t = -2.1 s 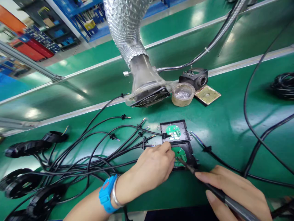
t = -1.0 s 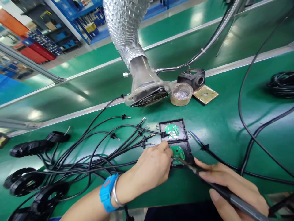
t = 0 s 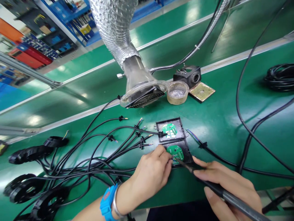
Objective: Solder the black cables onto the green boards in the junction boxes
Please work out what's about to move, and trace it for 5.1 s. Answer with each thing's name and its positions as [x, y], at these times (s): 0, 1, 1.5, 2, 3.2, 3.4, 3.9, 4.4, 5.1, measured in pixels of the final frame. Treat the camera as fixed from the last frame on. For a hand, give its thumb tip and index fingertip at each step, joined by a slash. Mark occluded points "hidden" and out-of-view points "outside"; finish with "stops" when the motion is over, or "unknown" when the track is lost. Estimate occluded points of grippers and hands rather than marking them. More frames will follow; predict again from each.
soldering iron: [221, 192] [224, 193] [227, 191] [225, 189] [227, 177] [227, 178] [228, 179] [228, 179] [230, 179]
thin black cable with strain relief: [124, 170] [125, 169] [125, 170] [127, 170] [132, 165] stops
left hand: [169, 160]/[172, 160] [169, 160]/[169, 163] [169, 161]/[170, 161] [171, 164]/[172, 167] [171, 161]/[173, 164] stops
right hand: [209, 185]/[198, 177] [212, 187]/[202, 180] [208, 180]/[202, 173] [206, 180]/[200, 169] [214, 173]/[204, 183] [212, 170]/[201, 182] [213, 171]/[204, 185] [212, 172]/[204, 186] [215, 174]/[207, 184]

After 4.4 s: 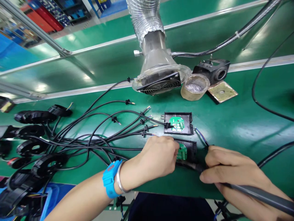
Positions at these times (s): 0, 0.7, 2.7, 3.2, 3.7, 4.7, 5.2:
soldering iron: [233, 187] [237, 188] hidden hidden [290, 189] [251, 153] [272, 178]
black cable with blue and brown wires: [207, 147] [207, 147] hidden hidden [228, 164] [211, 146] [180, 139]
thin black cable with strain relief: [131, 149] [131, 149] [148, 150] stops
thin black cable with strain relief: [116, 85] [116, 85] [116, 85] [108, 90] [114, 99] stops
left hand: [172, 155]/[173, 157] [172, 154]/[172, 157] [131, 114]/[136, 111] [131, 80]/[133, 78] [155, 139]/[158, 130] [219, 102]/[198, 109] [177, 105]/[166, 111]

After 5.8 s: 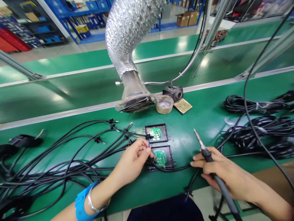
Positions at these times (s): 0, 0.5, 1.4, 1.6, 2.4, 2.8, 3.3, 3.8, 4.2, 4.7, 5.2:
soldering iron: [214, 172] [219, 137] [184, 124] [179, 129] [173, 134] [171, 136] [183, 133] [182, 134] [175, 141] [174, 144] [180, 139]
black cable with blue and brown wires: [164, 169] [186, 129] [167, 128] [164, 144] [156, 145] [156, 147] [159, 146] stops
left hand: [152, 148]/[150, 150] [160, 158]/[165, 145] [165, 125]/[164, 137] [161, 133]/[157, 136] [154, 131]/[156, 133] [156, 131]/[156, 134] [155, 130]/[156, 133] stops
right hand: [207, 172]/[205, 175] [194, 136]/[208, 133] [168, 126]/[173, 122] [167, 129]/[170, 126] unknown

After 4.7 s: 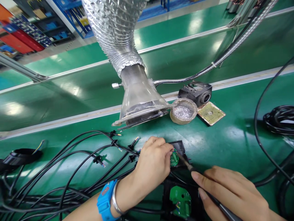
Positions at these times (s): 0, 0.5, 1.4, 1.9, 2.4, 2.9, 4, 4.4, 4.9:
soldering iron: [212, 197] [226, 195] [204, 174] [204, 175] [204, 174] [207, 174] [227, 202] [220, 209] [238, 209]
left hand: [169, 150]/[173, 154] [170, 149]/[172, 153] [171, 158]/[176, 151] [169, 154]/[174, 155] [170, 154]/[175, 157] [170, 153]/[175, 155] [174, 153]/[177, 156] stops
right hand: [208, 185]/[196, 179] [214, 182]/[202, 170] [191, 168]/[186, 162] [193, 169]/[186, 162] [193, 169]/[187, 160] [194, 168]/[188, 158] [213, 187]/[201, 176] [209, 192]/[195, 182] [226, 194]/[211, 183]

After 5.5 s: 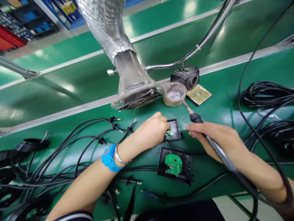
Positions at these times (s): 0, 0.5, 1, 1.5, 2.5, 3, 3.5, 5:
soldering iron: [209, 139] [205, 158] [228, 178] [229, 191] [201, 158] [198, 145] [240, 169] [220, 181]
black junction box with green board: [175, 165] [175, 165] [175, 165] [175, 162] [175, 156] [180, 151] stops
black cable with blue and brown wires: [175, 148] [175, 131] stops
black cable with blue and brown wires: [177, 199] [176, 208] outside outside [188, 206] [183, 183] [184, 182] [183, 181]
left hand: [165, 129]/[167, 132] [163, 213]/[167, 203] [171, 198]/[161, 168] [196, 198]/[184, 180] [175, 162]/[177, 166] [174, 144]/[175, 149] [172, 147]/[177, 150] [173, 146]/[175, 152]
right hand: [192, 135]/[187, 128] [189, 159]/[186, 148] [198, 172]/[201, 167] [196, 185]/[201, 183] [193, 156]/[187, 148] [191, 142]/[184, 140] [223, 164]/[211, 148] [212, 171]/[204, 167]

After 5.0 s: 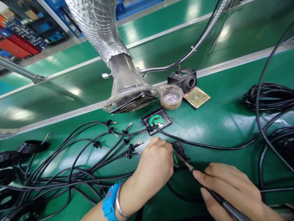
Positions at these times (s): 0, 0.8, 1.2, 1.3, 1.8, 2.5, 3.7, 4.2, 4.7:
soldering iron: [216, 196] [230, 191] [214, 176] [203, 166] [202, 169] [221, 180] [219, 204] [211, 207] [209, 204]
black cable with blue and brown wires: [175, 193] [175, 194] [176, 199] [176, 198] [176, 196] [174, 194] stops
left hand: [168, 152]/[170, 158] [168, 152]/[170, 158] [171, 161]/[173, 161] [171, 161]/[173, 165] [169, 157]/[176, 161] [166, 156]/[173, 159] [166, 156]/[173, 160] [166, 157]/[172, 162] [167, 157]/[171, 163]
right hand: [209, 183]/[198, 178] [218, 180]/[206, 171] [198, 173]/[192, 165] [190, 167]/[187, 163] [190, 165]/[186, 162] [206, 172]/[195, 163] [213, 192]/[198, 183] [210, 197]/[193, 188] [213, 205]/[197, 198]

